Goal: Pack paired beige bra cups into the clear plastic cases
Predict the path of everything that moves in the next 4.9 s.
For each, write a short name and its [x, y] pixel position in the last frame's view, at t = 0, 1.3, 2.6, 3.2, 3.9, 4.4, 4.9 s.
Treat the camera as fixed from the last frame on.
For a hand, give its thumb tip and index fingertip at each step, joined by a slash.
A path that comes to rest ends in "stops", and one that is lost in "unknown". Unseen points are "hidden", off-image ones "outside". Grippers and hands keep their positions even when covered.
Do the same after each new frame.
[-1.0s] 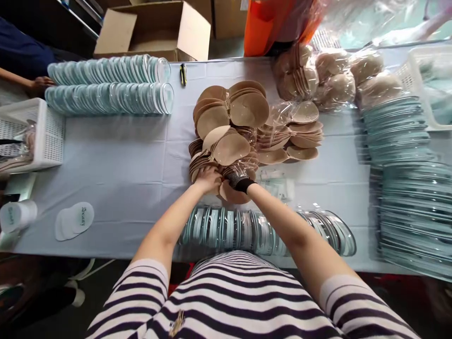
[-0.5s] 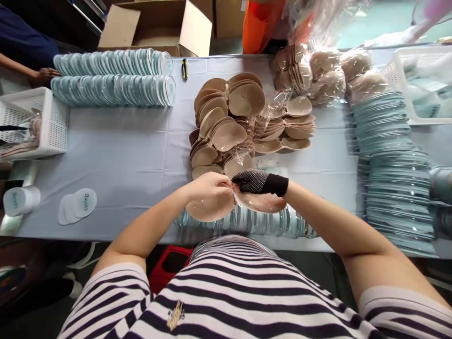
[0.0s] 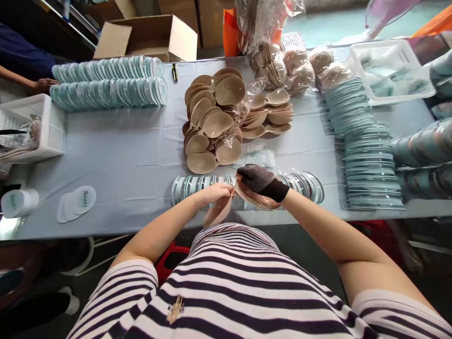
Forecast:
pair of beige bra cups: [235, 198] [237, 208] [220, 184] [223, 182] [248, 176] [303, 197] [276, 212]
small clear and teal packet: hidden hidden [242, 167] [244, 163] [250, 184] [296, 201] hidden
left hand: [231, 195]/[234, 200] [240, 191]/[247, 197] [210, 173]/[218, 174] [212, 171]/[221, 172] [239, 173]/[242, 174] [287, 199]/[286, 194] [273, 200]/[278, 198]
right hand: [238, 179]/[236, 182] [242, 193]/[236, 179] [242, 170]/[239, 164] [246, 153]/[247, 155] [257, 189]/[256, 177] [304, 212]/[304, 203] [278, 224]/[285, 213]

